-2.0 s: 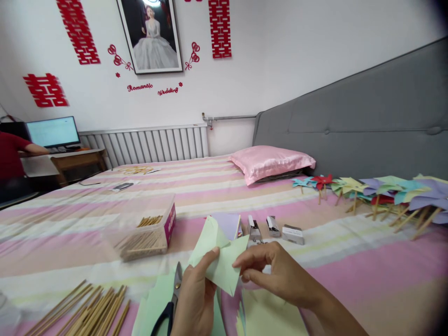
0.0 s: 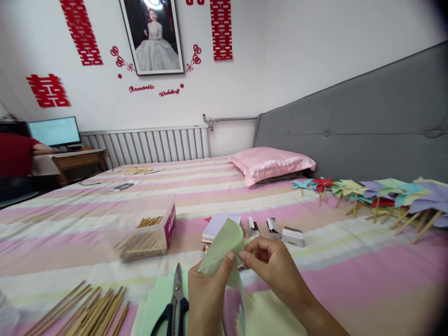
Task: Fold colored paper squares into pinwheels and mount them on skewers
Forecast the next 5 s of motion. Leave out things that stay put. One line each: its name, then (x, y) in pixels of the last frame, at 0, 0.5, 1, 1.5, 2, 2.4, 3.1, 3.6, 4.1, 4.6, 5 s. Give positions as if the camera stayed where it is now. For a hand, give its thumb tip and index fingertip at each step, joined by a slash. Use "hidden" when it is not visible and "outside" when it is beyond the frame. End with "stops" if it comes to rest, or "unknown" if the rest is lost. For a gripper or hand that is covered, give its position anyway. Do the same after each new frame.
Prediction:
light green paper pinwheel: (228, 250) (229, 252) (239, 254) (249, 274) (249, 277) (244, 268) (245, 279) (245, 277) (245, 278) (247, 282) (243, 274)
left hand: (236, 250)/(233, 245) (236, 252)/(228, 234) (242, 257)/(241, 248) (251, 264)/(255, 267) (251, 269)/(252, 263) (243, 260)/(245, 256) (244, 273)/(245, 272) (246, 270)/(248, 270) (247, 270)/(250, 271) (251, 273)/(252, 275) (244, 268)/(243, 269)
right hand: (240, 253)/(245, 261) (240, 252)/(250, 237) (247, 248)/(249, 226) (254, 267)/(244, 237) (249, 270)/(244, 231) (253, 256)/(246, 226) (252, 271)/(254, 275) (252, 271)/(254, 278) (251, 272)/(253, 277) (252, 269)/(252, 274) (250, 267)/(246, 261)

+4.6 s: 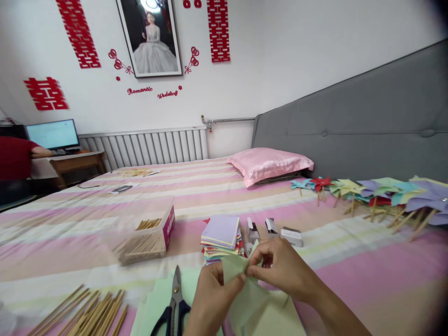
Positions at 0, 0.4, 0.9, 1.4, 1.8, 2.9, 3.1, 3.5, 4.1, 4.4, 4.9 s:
light green paper pinwheel: (245, 283) (242, 276) (240, 271) (238, 268) (227, 263) (223, 254) (223, 254) (225, 253) stops
left hand: (249, 274)/(250, 276) (242, 270)/(241, 270) (242, 266)/(240, 261) (238, 265)/(237, 261) (226, 255)/(223, 254) (225, 252)/(226, 251) (227, 252)/(227, 253) (230, 251)/(230, 249) (233, 253)/(233, 249) (234, 254)/(233, 251) (230, 251)/(230, 241)
right hand: (250, 270)/(250, 275) (248, 268)/(244, 262) (248, 260)/(242, 247) (251, 246)/(247, 239) (249, 258)/(244, 252) (232, 266)/(235, 272) (234, 261)/(237, 269) (236, 259)/(240, 267) (237, 259)/(242, 272) (235, 259)/(242, 272) (236, 255)/(246, 236)

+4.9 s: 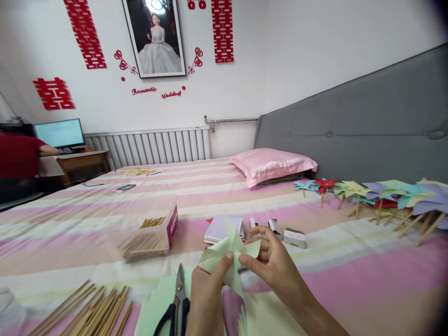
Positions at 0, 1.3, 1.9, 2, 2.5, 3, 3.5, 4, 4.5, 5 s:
light green paper pinwheel: (231, 252) (249, 274) (244, 271) (244, 271) (223, 258) (225, 254) (226, 252) (229, 250) (232, 249) (223, 251)
left hand: (234, 250)/(234, 240) (256, 274)/(249, 281) (247, 265)/(243, 275) (244, 263)/(241, 274) (223, 257)/(220, 258) (227, 255)/(223, 259) (229, 254)/(226, 263) (235, 255)/(236, 263) (235, 254)/(236, 253) (224, 252)/(224, 254)
right hand: (240, 253)/(250, 236) (252, 273)/(246, 235) (249, 257)/(246, 231) (249, 252)/(247, 231) (247, 286)/(233, 275) (230, 280)/(226, 282) (231, 258)/(232, 268) (236, 254)/(237, 266) (236, 253)/(236, 265) (267, 233)/(264, 235)

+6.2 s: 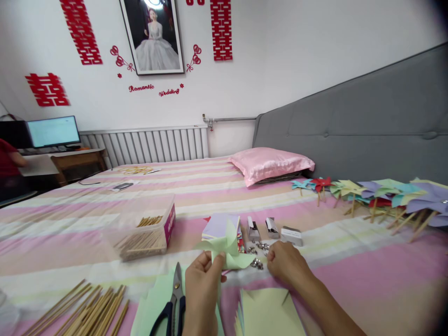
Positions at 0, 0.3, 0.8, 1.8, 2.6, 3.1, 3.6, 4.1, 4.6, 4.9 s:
small metal thumbtack: (263, 252) (262, 250) (258, 250) hidden hidden hidden (257, 243) (234, 264) (236, 258) (236, 257)
left hand: (225, 251)/(224, 259) (227, 251)/(226, 258) (227, 251)/(227, 257) (225, 250)/(226, 257) (224, 251)/(226, 258) (225, 251)/(226, 257) (225, 250)/(226, 256) (232, 253)/(236, 258) (235, 253)/(239, 258) (236, 253)/(237, 264)
right hand: (277, 265)/(271, 266) (270, 257)/(263, 260) (264, 253)/(259, 254) (274, 258)/(267, 263) (272, 256)/(263, 258) unknown

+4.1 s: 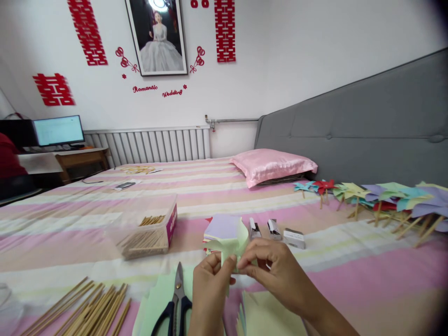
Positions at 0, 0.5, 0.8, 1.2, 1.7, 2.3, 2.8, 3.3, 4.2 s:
right hand: (240, 266)/(237, 271) (243, 258)/(240, 260) (242, 256)/(242, 264) (243, 255)/(243, 263) (245, 258)/(246, 266) (244, 255)/(245, 230) (242, 255)/(231, 246) stops

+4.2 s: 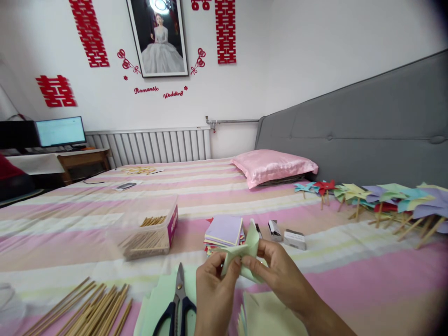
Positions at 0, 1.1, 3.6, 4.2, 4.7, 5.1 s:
light green paper pinwheel: (240, 254) (240, 254) (247, 252) (253, 287) (248, 288) (244, 286)
wooden skewer: hidden hidden hidden (228, 262) (230, 268) (230, 270)
right hand: (242, 255)/(232, 247) (241, 256)/(232, 245) (248, 253)/(242, 250) (249, 278)/(246, 280) (247, 274)/(244, 276) (246, 273)/(241, 274)

